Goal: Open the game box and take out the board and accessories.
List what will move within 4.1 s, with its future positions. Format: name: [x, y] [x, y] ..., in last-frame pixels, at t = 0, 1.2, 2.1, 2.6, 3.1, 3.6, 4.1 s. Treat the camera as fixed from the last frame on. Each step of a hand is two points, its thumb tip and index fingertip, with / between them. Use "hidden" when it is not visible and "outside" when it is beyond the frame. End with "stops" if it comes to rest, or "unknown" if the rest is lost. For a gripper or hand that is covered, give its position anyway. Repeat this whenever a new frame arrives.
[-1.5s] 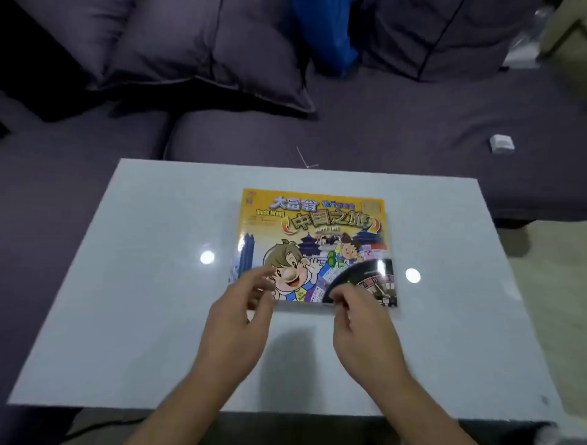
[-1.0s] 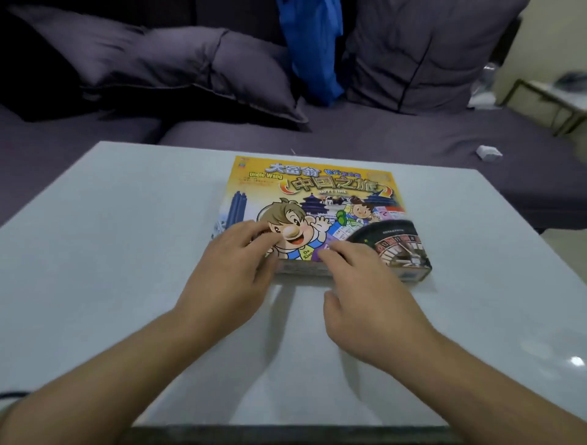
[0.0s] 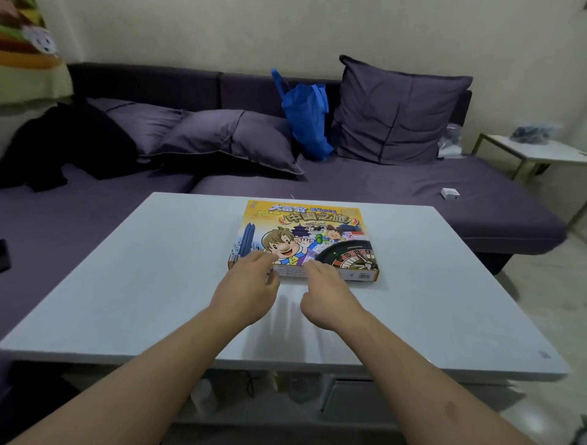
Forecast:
yellow game box lid: [304, 237] [305, 215] [139, 234] [158, 218] [157, 214] [145, 218] [145, 218]
white game box base: hidden [298, 251] [298, 251] [298, 251] [298, 251] [296, 244] [341, 242]
left hand: [276, 269]/[278, 251] [249, 239]/[246, 235] [79, 265]/[86, 255] [104, 265]/[113, 253] [110, 250]/[118, 242] [229, 244]/[237, 241] [324, 266]/[327, 259]
right hand: [310, 295]/[305, 269] [349, 242]/[367, 234] [144, 279]/[132, 264] [146, 255]/[140, 253] [145, 257]/[133, 232] [277, 295]/[261, 255] [366, 276]/[368, 258]

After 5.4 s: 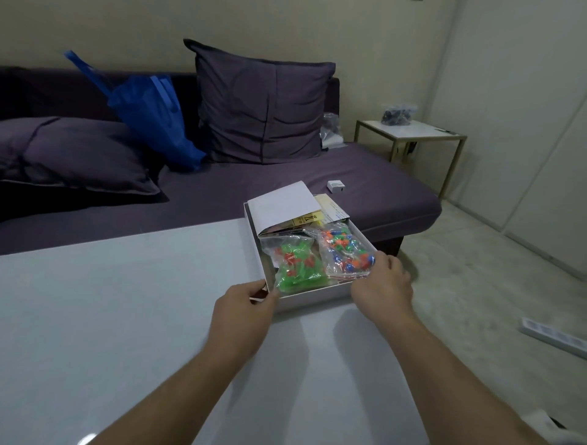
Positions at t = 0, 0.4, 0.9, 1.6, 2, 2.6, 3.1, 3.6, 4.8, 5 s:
folding game board: [285, 208] [285, 208] [285, 208] [271, 179] [95, 228] [26, 401] outside outside [2, 403] [45, 375]
left hand: [276, 284]/[277, 285] [283, 293]/[289, 272] [287, 287]/[290, 267] [239, 243]/[231, 217] outside outside outside outside outside outside
right hand: [359, 286]/[374, 258] [310, 272]/[326, 261] [318, 246]/[331, 239] [299, 168]/[298, 177] [30, 321]/[34, 315] outside/[6, 430] outside outside [154, 378]/[165, 318] [182, 348]/[196, 299]

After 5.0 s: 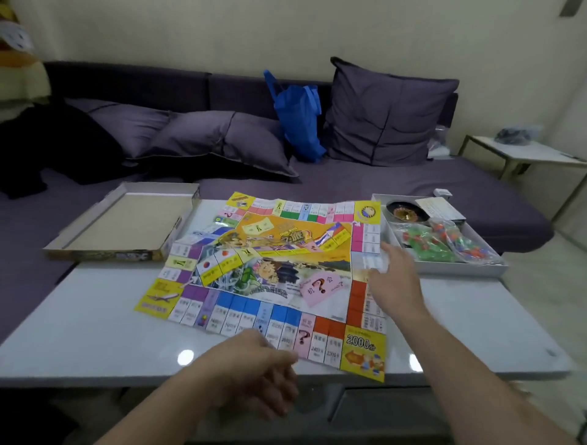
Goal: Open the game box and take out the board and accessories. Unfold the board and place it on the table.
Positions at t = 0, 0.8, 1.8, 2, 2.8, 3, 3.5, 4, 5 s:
instruction sheet: [439, 209] [439, 209] [439, 209] [439, 209] [439, 209] [431, 202] [426, 210] [422, 210] [425, 191]
left hand: [298, 353]/[290, 375] [268, 306]/[258, 281] [285, 258]/[275, 233] [281, 251]/[269, 230] [363, 231]/[361, 217] [410, 235]/[410, 227] [414, 241]/[414, 227] [420, 246]/[419, 224] [419, 251]/[422, 236]
right hand: [372, 266]/[379, 242] [336, 294]/[331, 266] [304, 253]/[312, 231] [304, 252]/[311, 231] [377, 222]/[380, 215] [439, 210]/[447, 204] [454, 213]/[458, 213] [445, 209]/[446, 203] [434, 202]/[435, 201]

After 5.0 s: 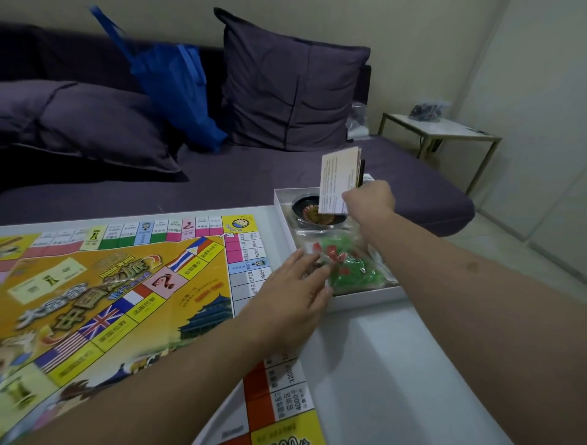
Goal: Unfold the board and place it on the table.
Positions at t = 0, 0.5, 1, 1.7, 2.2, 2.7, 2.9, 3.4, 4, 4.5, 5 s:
instruction sheet: [340, 180] [127, 200] outside outside outside outside outside outside outside outside outside
left hand: [331, 282]/[335, 254] [157, 188]/[189, 213] unknown
right hand: [350, 196]/[351, 194] [150, 257]/[142, 244] unknown

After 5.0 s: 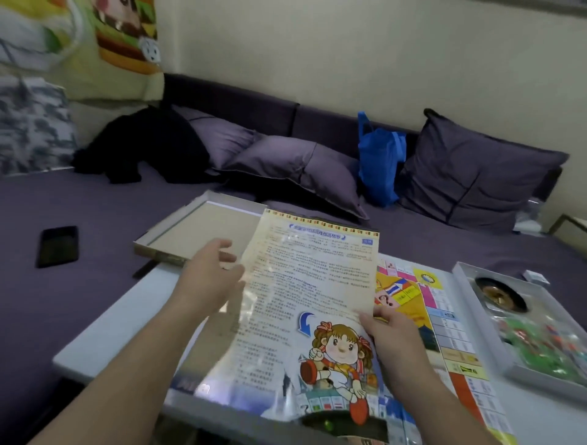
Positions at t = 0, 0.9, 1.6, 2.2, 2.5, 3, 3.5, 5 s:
instruction sheet: [298, 321] [211, 247] [213, 229] stops
black roulette wheel: [499, 295] [499, 295] [499, 295] [499, 295] [498, 293] [495, 292] [498, 286] outside
left hand: [241, 262]/[232, 242] [218, 255]/[225, 253] [335, 305]/[337, 286] [489, 324]/[490, 310] [531, 338]/[516, 313] [529, 340]/[510, 316] [528, 340]/[510, 318] outside
right hand: [362, 317]/[355, 315] [243, 238]/[250, 229] [358, 316]/[350, 310] [518, 324]/[509, 310] [522, 316]/[519, 319] [520, 308]/[518, 314] [525, 306]/[521, 303] outside

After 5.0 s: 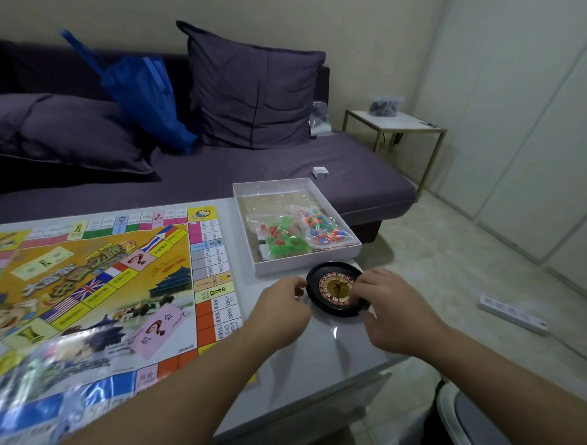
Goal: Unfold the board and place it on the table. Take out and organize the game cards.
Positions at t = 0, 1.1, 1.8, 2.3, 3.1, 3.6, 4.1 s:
bag of multicolored pieces: [322, 228] [292, 241] [183, 270] [189, 244] stops
bag of green and red pieces: [281, 236] hidden [268, 226] [229, 203] outside outside outside
left hand: [299, 300]/[308, 279] [286, 227]/[265, 196] [155, 263]/[169, 268] [145, 233]/[146, 236] outside outside outside
right hand: [368, 316]/[356, 307] [289, 162]/[285, 161] [271, 241]/[281, 229] [248, 204]/[243, 206] outside outside outside

